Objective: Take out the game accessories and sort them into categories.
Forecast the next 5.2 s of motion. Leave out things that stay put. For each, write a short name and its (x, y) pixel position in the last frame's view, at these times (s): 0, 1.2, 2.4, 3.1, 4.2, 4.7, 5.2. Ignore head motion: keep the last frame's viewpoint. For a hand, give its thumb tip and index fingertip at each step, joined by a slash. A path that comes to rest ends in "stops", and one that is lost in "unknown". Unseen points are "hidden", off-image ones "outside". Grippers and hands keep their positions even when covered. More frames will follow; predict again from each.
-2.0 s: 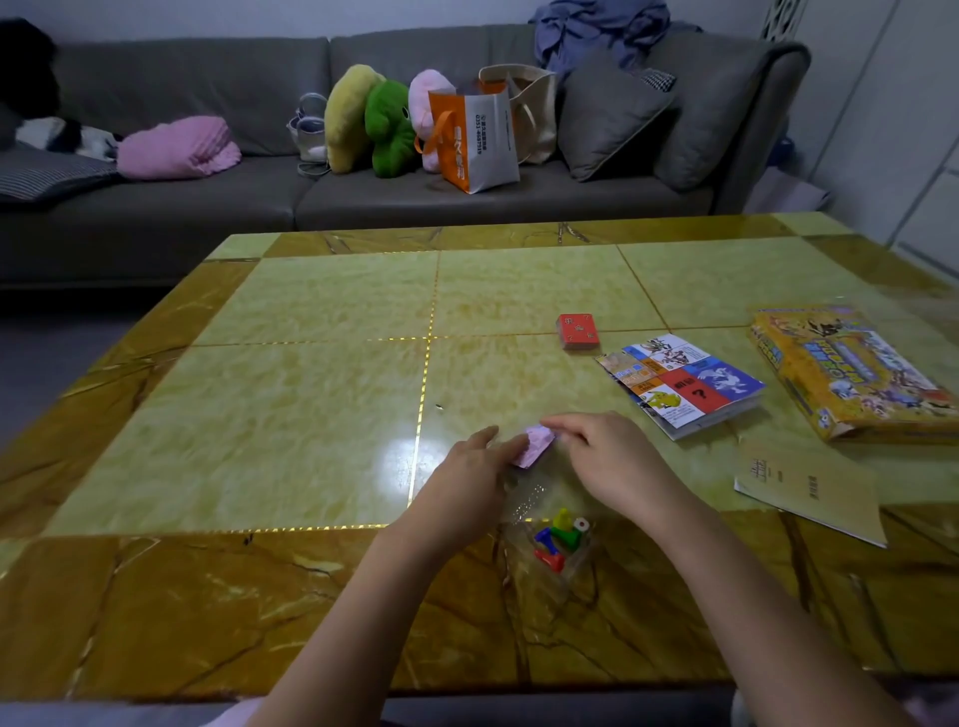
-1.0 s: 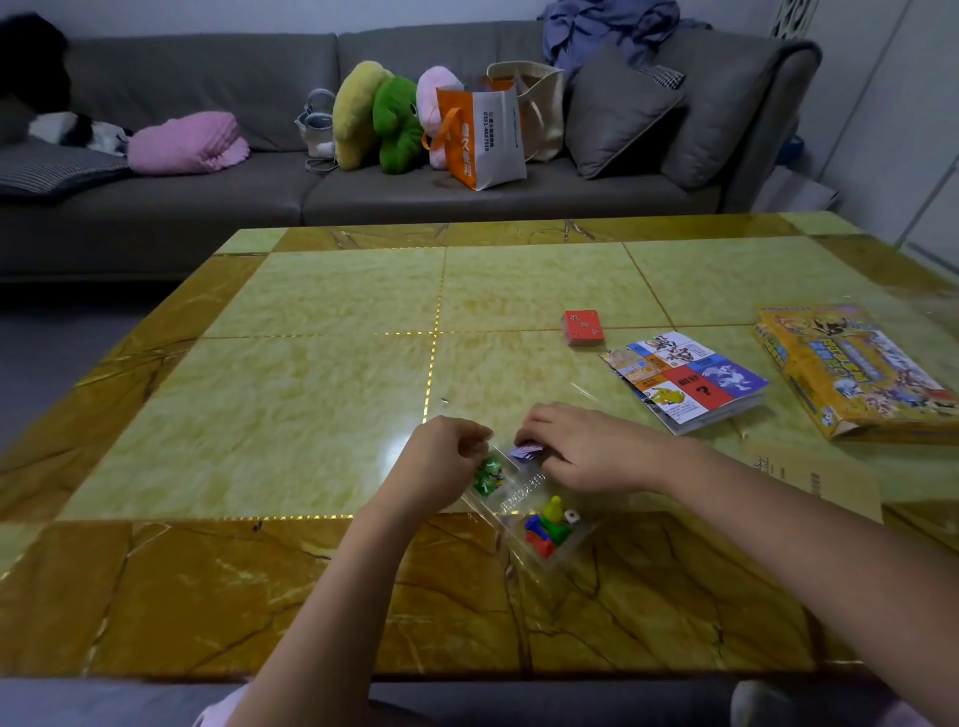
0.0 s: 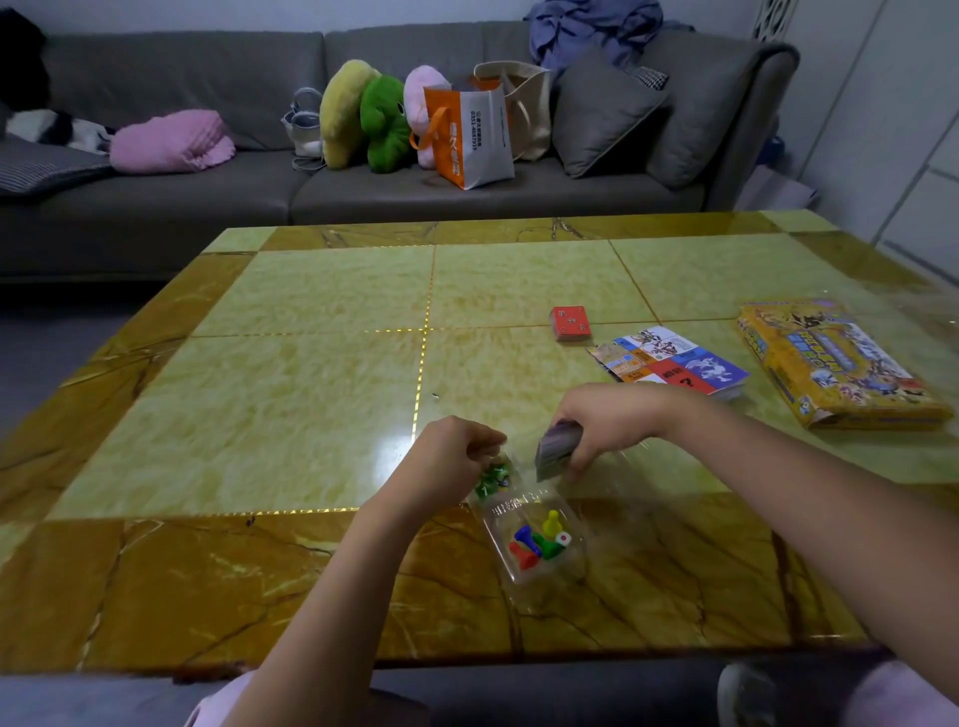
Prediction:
clear plastic tray: (551, 502) (522, 471) (509, 462) (514, 439) (529, 460) (526, 472) (531, 464)
stack of pink paper money: (557, 448) (574, 347) hidden (616, 323) stops
pile of small translucent tokens: (491, 480) (491, 480) (491, 480) (424, 454) hidden hidden hidden
left hand: (482, 451)/(501, 430) (427, 429)/(453, 417) (432, 413)/(442, 392) (405, 441)/(412, 440) (419, 451)/(424, 451) (437, 443)/(434, 444) (437, 443)/(434, 440)
right hand: (563, 481)/(557, 460) (577, 365)/(555, 349) (599, 296)/(617, 298) (430, 440)/(411, 434) (401, 473)/(427, 465) (565, 299)/(564, 335) (567, 325)/(578, 342)

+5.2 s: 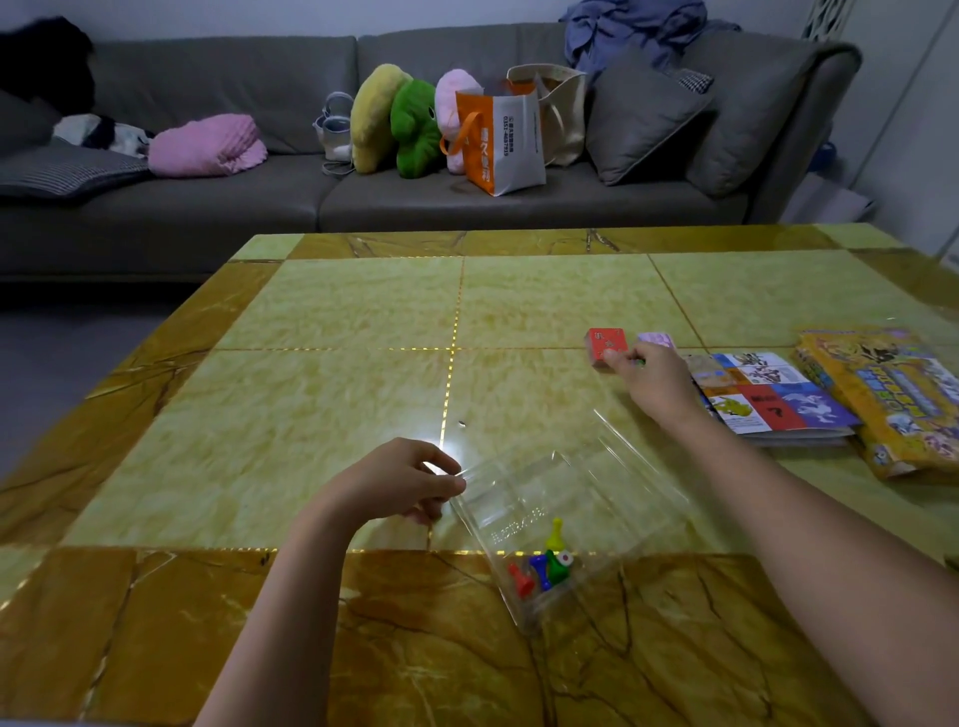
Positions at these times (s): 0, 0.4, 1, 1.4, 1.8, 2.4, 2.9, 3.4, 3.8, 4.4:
clear plastic tray: (566, 510) (569, 507) (568, 510) (540, 502) (568, 504) (566, 510) (574, 510) (567, 504) (525, 511) (487, 452)
colorful pawns and die: (541, 567) (541, 567) (541, 567) (541, 567) (518, 576) (507, 589) hidden hidden hidden hidden
left hand: (465, 482)/(461, 477) (466, 480)/(461, 473) (465, 479)/(462, 472) (471, 475)/(465, 480) (468, 475)/(462, 487) (465, 474)/(464, 487) (470, 477)/(467, 486) (470, 476)/(468, 488) (451, 478)/(447, 483) (413, 413)/(418, 410)
right hand: (607, 352)/(619, 371) (614, 363)/(615, 368) (620, 381)/(607, 410) (542, 522)/(526, 469) (497, 596)/(509, 553) (484, 592)/(503, 573) (496, 556)/(513, 576) (484, 526)/(527, 581) (535, 433)/(588, 492) (679, 286)/(680, 308)

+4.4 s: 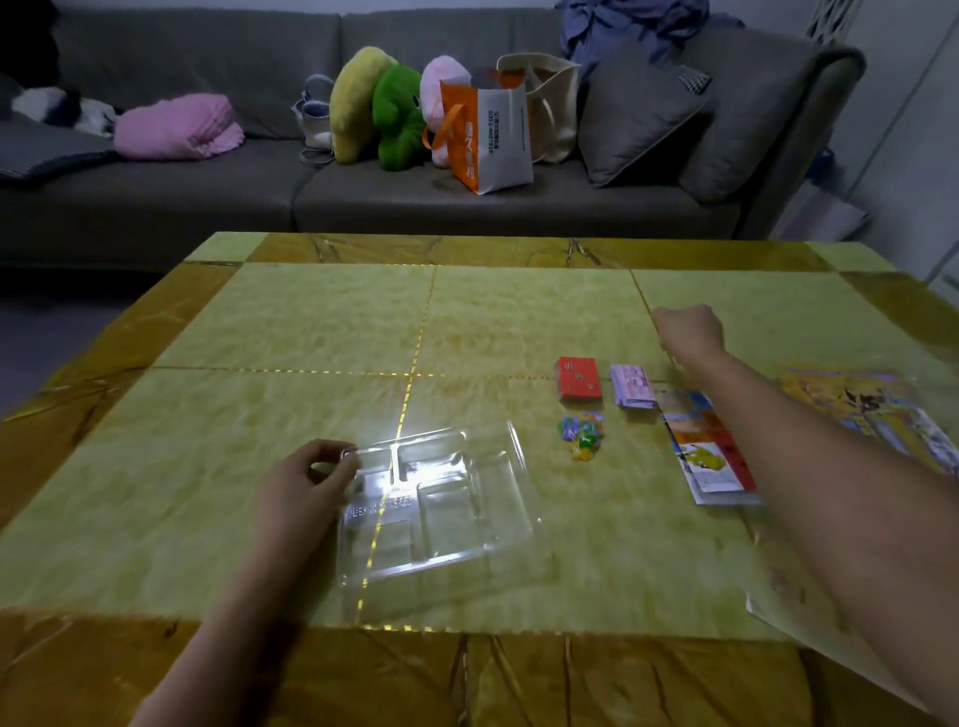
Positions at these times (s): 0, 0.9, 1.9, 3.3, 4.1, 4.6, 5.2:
clear plastic tray: (435, 502) (436, 493) (436, 495) (427, 454) (902, 313) (777, 318) (815, 341)
colorful paper game board: (716, 447) (716, 447) (716, 447) (716, 447) (751, 449) stops
red card deck: (578, 378) (578, 378) (573, 376) (579, 357) stops
left hand: (354, 457)/(360, 454) (350, 450)/(353, 449) (349, 450)/(352, 449) (336, 457)/(339, 454) (719, 452)/(709, 438) (708, 461)/(705, 454) (726, 482)/(711, 477)
right hand: (658, 315)/(658, 338) (638, 415)/(603, 349) (579, 410)/(536, 365) (588, 410)/(575, 406) (947, 369)/(920, 387) (827, 316)/(819, 336) (849, 455)/(870, 493)

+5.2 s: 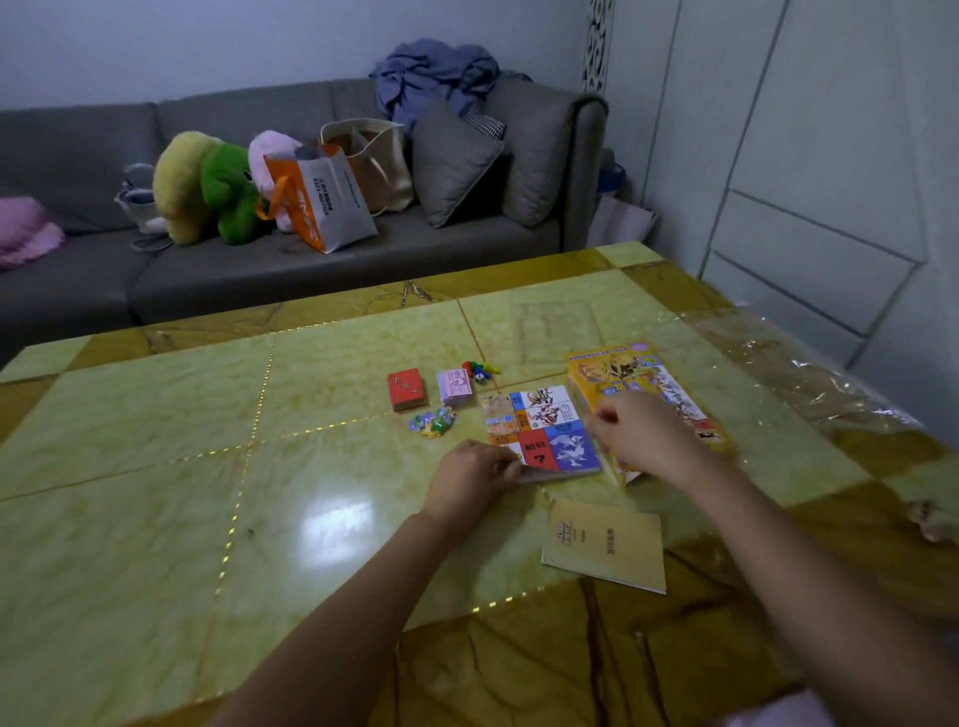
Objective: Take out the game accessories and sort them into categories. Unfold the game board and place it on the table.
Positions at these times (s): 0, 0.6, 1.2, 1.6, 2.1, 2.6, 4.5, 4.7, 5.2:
colorful paper game board: (541, 432) (523, 405) (476, 376) (381, 412) (385, 449) (402, 445) outside (125, 616) (220, 641)
left hand: (519, 463)/(513, 462) (415, 342)/(434, 351) (337, 455)/(362, 481) (352, 451)/(308, 348) (395, 491)/(326, 358) (327, 446)/(335, 384) (0, 366)/(8, 358) (233, 483)/(218, 494) (245, 577)/(261, 574)
right hand: (587, 416)/(606, 441) (609, 436)/(615, 451) (506, 275)/(428, 334) (373, 408)/(346, 362) (307, 463)/(314, 396) (398, 399)/(362, 427) (295, 451)/(281, 476) (325, 512)/(326, 546) (392, 602)/(405, 538)

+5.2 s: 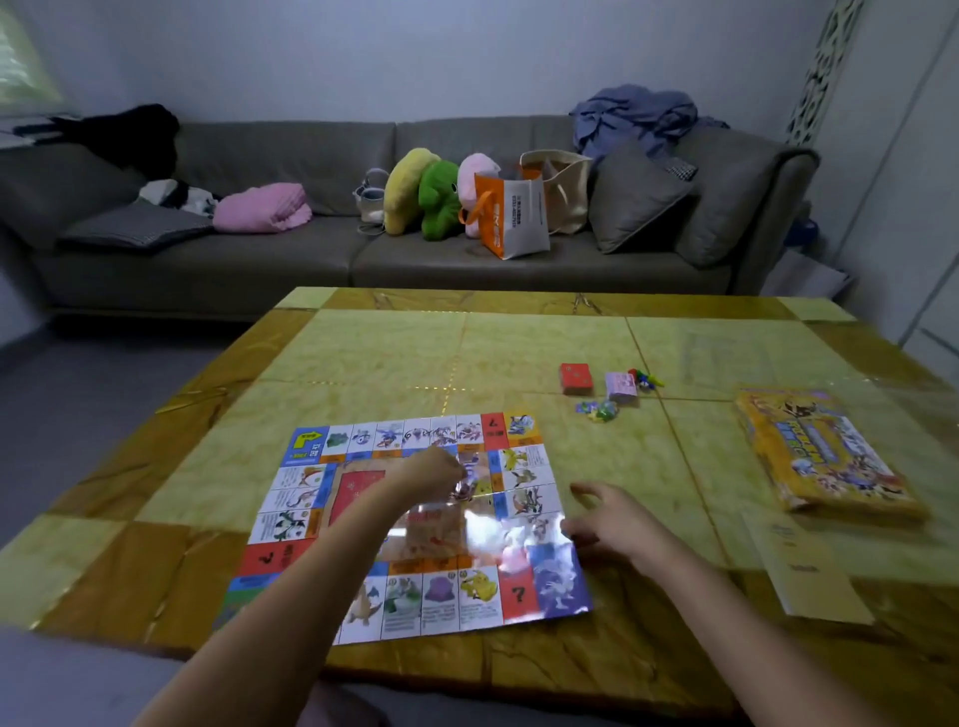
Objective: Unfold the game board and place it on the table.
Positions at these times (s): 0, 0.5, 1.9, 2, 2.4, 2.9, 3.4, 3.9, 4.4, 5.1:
colorful paper game board: (412, 522) (408, 518) (471, 410) (474, 412) (436, 374) (467, 474) (540, 576) (545, 534) stops
left hand: (455, 474)/(459, 480) (451, 512)/(446, 470) (397, 336)/(377, 316) (389, 332)/(394, 328) (325, 368)/(333, 366) (312, 431)/(262, 413) (525, 551)/(518, 485) (548, 514)/(536, 455) (523, 489)/(501, 444) (561, 446)/(552, 423)
right hand: (560, 531)/(569, 490) (551, 521)/(540, 535) (644, 346)/(634, 330) (639, 306)/(633, 289) (570, 402)/(565, 412) (601, 461)/(587, 447) (668, 505)/(662, 510) (583, 493)/(582, 453) (634, 492)/(641, 456) (638, 442)/(641, 446)

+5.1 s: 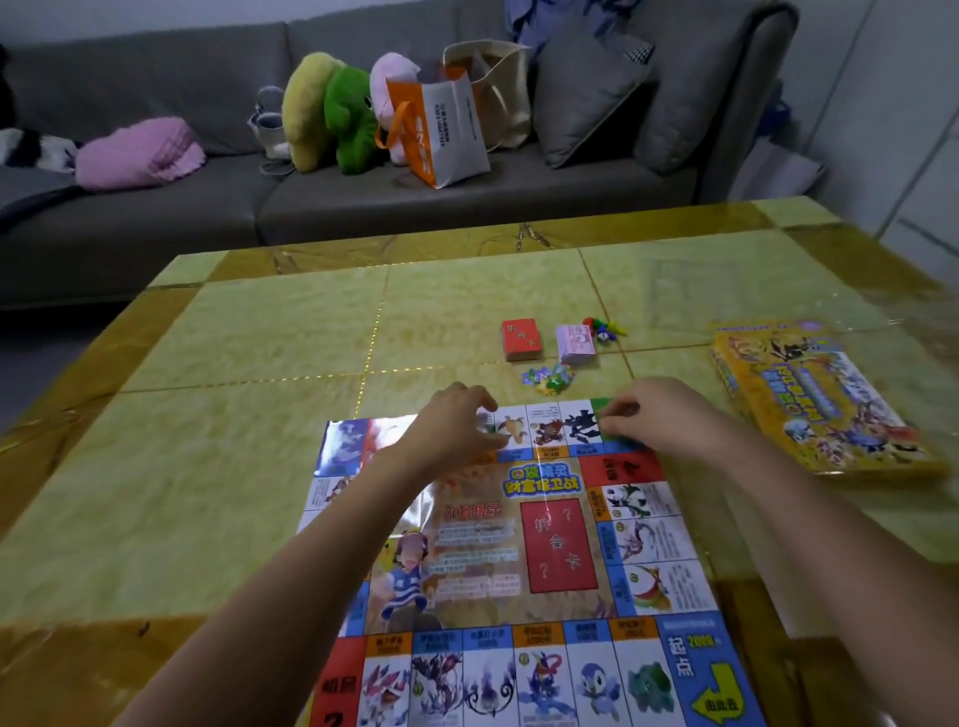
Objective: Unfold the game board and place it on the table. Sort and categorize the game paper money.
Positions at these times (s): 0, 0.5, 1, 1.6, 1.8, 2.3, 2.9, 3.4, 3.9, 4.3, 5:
stack of pink paper money: (575, 342) (566, 346) (595, 366) (636, 493) (655, 582) outside (651, 646) (546, 533) (568, 545) (618, 575) (633, 600)
colorful paper game board: (494, 555) (306, 532) stops
left hand: (504, 436)/(492, 405) (527, 449)/(519, 408) (477, 444)/(474, 408) (559, 602)/(530, 493) (534, 603)/(502, 498) (461, 575)/(436, 499) (480, 533)/(471, 502) (568, 530)/(603, 569) (575, 539)/(607, 527) (638, 579)/(661, 562) (663, 614)/(662, 590)
right hand: (599, 421)/(603, 423) (574, 361)/(535, 327) (596, 375)/(575, 348) (620, 512)/(607, 446) (621, 707)/(602, 532) outside/(570, 720) (622, 657)/(616, 561) (521, 632)/(541, 454) (670, 510)/(656, 535) (757, 537)/(757, 566) (651, 586)/(671, 601)

